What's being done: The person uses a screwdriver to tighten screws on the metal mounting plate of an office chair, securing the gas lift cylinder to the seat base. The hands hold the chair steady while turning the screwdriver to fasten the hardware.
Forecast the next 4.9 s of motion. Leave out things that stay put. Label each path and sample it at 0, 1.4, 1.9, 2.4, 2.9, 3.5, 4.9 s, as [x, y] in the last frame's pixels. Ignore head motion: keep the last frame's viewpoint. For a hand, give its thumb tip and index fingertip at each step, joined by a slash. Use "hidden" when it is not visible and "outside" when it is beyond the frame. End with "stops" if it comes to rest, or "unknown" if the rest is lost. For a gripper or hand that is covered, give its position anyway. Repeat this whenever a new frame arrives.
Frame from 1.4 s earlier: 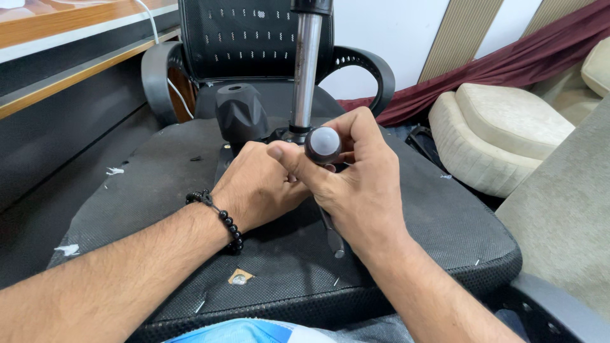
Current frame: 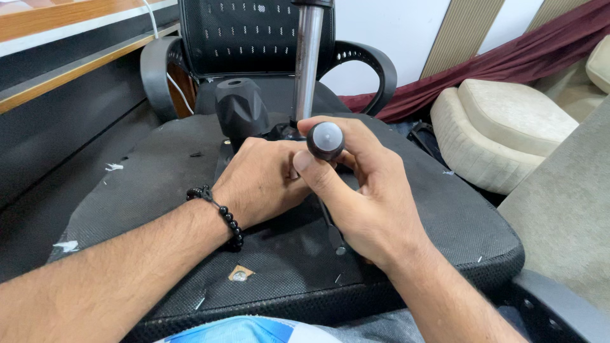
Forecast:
left hand: [319, 169]/[310, 170] [317, 176]/[300, 176] [323, 173]/[303, 172] [319, 176]/[298, 175] [324, 176]/[314, 165] stops
right hand: [298, 160]/[305, 141] [291, 155]/[327, 135] [293, 155]/[328, 140] [296, 155]/[315, 131] [299, 160]/[303, 123] [298, 157]/[307, 118] [298, 160]/[309, 121]

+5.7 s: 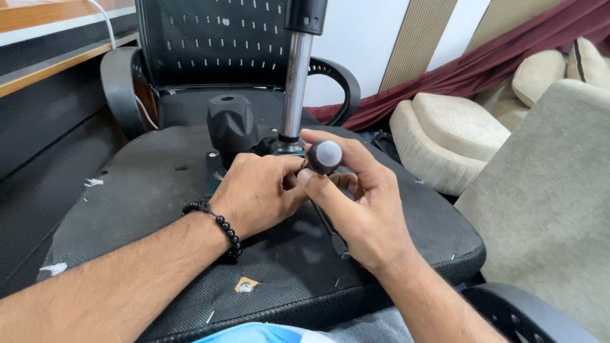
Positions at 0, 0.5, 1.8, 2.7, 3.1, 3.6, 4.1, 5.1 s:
left hand: [312, 184]/[302, 180] [312, 184]/[305, 181] [308, 184]/[308, 177] [309, 183]/[310, 172] [308, 184]/[309, 176] [310, 183]/[313, 174] [310, 185]/[310, 176] [313, 185]/[316, 174]

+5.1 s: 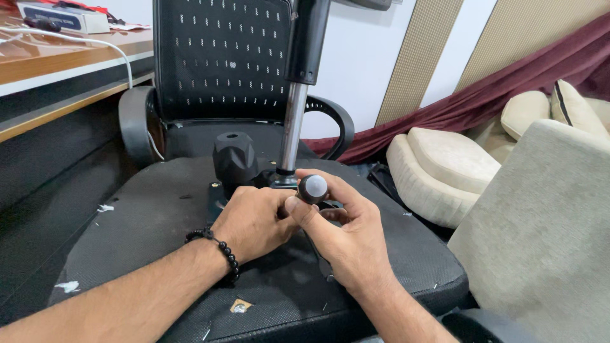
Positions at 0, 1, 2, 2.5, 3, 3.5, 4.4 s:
left hand: [306, 213]/[309, 203] [305, 211]/[297, 209] [305, 211]/[296, 211] [303, 210]/[303, 205] [310, 211]/[309, 202] [306, 213]/[301, 210] [303, 212]/[300, 209]

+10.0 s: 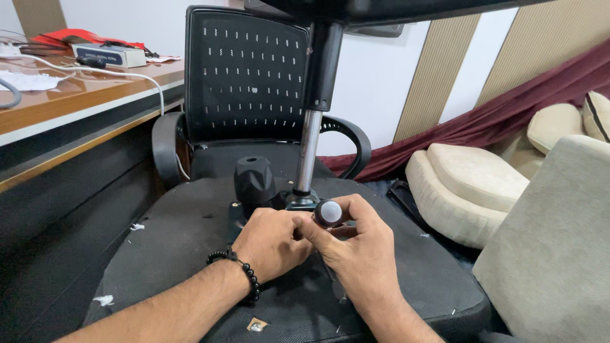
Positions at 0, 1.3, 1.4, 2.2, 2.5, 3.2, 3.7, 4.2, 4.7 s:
black screwdriver with grey cap: [326, 215] [319, 212] [319, 212] [306, 211] [312, 209] [315, 211] [302, 209] [311, 211] [325, 213]
left hand: [316, 238]/[314, 230] [321, 236]/[323, 225] [320, 234]/[325, 222] [316, 237]/[302, 239] [318, 237]/[307, 233] [312, 242]/[311, 236] [300, 229]/[305, 223] [307, 223]/[314, 209] [310, 227]/[311, 220]
right hand: [301, 219]/[322, 216] [306, 224]/[318, 205] [305, 228]/[316, 195] [301, 228]/[302, 193] [299, 220]/[315, 189] [303, 223]/[320, 200] [289, 221]/[302, 183] [299, 217]/[315, 200] [309, 223]/[316, 200]

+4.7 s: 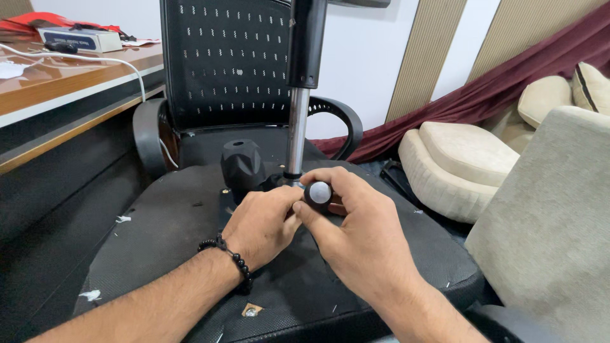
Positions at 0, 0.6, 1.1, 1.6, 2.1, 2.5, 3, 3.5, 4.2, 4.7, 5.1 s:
black screwdriver with grey cap: [316, 195] [314, 196] [309, 194] [308, 192] [301, 192] [303, 193] [305, 193] [304, 193] [301, 194] [307, 194] [311, 195]
right hand: [299, 206]/[306, 183] [298, 208]/[298, 174] [300, 209]/[303, 174] [297, 208]/[301, 171] [291, 207]/[301, 180] [293, 208]/[293, 170] [292, 210]/[297, 174] [290, 209]/[298, 166] [275, 198]/[288, 176] [293, 205]/[298, 174] [294, 207]/[310, 179]

